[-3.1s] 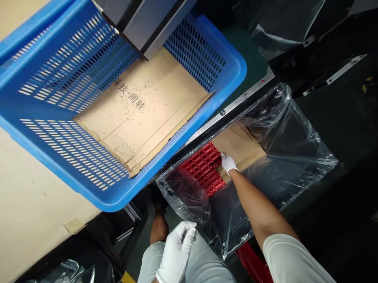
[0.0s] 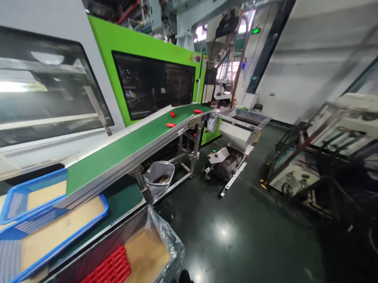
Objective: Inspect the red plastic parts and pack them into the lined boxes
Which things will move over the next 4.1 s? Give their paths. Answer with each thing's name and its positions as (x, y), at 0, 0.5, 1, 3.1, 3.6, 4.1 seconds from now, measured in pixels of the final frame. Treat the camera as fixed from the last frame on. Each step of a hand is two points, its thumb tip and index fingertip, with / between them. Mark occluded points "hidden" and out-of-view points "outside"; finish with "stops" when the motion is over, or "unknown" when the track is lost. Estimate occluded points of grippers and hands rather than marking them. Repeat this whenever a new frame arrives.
red plastic tube part: (198, 112) (198, 112) (198, 112) hidden (144, 173) outside
bunch of red plastic tube parts: (171, 125) (171, 125) (171, 125) (166, 173) (161, 266) outside

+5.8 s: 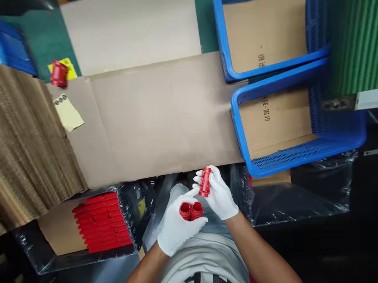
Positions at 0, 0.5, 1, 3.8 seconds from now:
red plastic tube part: (206, 182) (193, 171) (191, 178) hidden
bunch of red plastic tube parts: (191, 211) (177, 196) (177, 202) (120, 244)
left hand: (201, 218)/(198, 207) (187, 204)/(185, 192) (186, 210)/(183, 199) (110, 240)/(125, 229)
right hand: (210, 174)/(209, 171) (197, 164)/(196, 163) (194, 168)/(194, 166) (85, 234)/(96, 227)

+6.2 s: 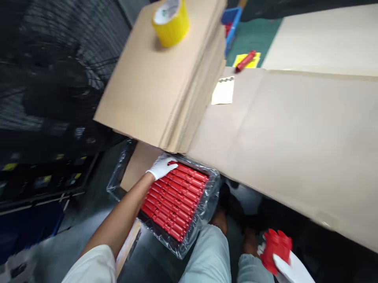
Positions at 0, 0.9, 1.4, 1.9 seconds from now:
bunch of red plastic tube parts: (276, 250) outside outside outside
left hand: (175, 164)/(175, 162) outside outside outside
right hand: (272, 248)/(263, 242) outside outside outside

